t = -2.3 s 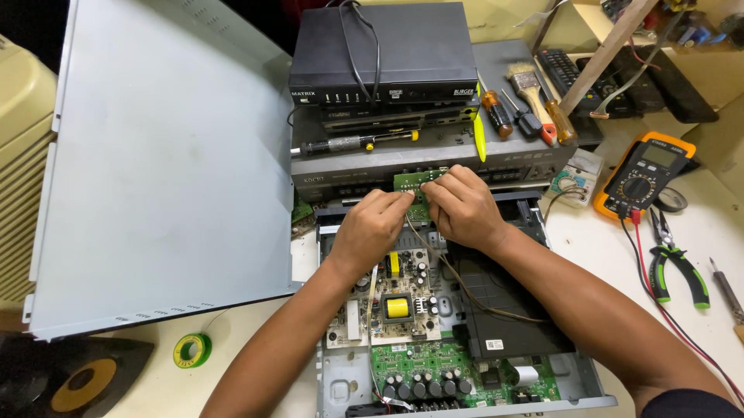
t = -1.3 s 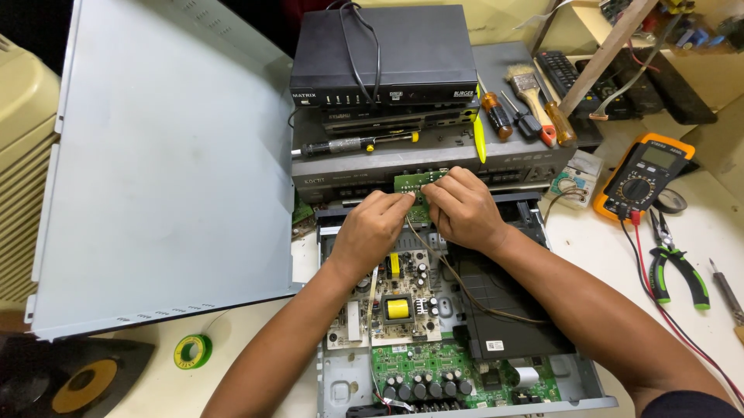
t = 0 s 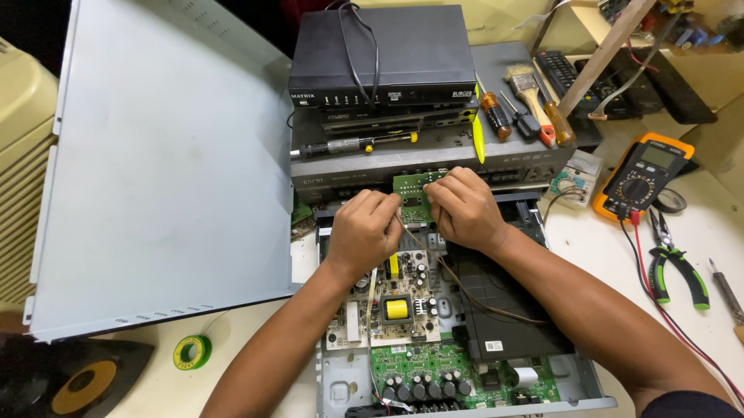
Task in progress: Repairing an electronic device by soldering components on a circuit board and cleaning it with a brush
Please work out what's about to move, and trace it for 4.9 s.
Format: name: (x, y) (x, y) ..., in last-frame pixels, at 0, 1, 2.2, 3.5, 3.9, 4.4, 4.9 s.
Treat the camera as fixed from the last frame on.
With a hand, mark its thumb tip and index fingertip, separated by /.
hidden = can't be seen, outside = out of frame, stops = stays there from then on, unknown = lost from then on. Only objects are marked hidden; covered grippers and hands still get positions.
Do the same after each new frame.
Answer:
red multimeter probe: (396, 210) (411, 198) hidden (409, 217) (413, 197) (407, 200) (402, 190)
left hand: (392, 209)/(402, 200) (403, 205)/(416, 198) (399, 205)/(410, 199) (410, 213)/(414, 211) (407, 203)/(416, 200) (407, 197)/(409, 199) (396, 195)/(400, 197)

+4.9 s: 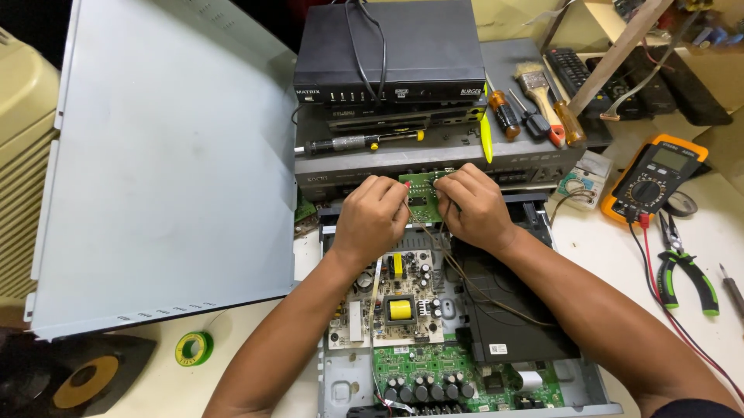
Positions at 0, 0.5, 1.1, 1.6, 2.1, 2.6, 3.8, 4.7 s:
red multimeter probe: (406, 189) (406, 190) (407, 192) (417, 194) stops
left hand: (400, 195)/(404, 197) (401, 194)/(407, 196) (402, 194)/(409, 193) (409, 201)/(418, 200) stops

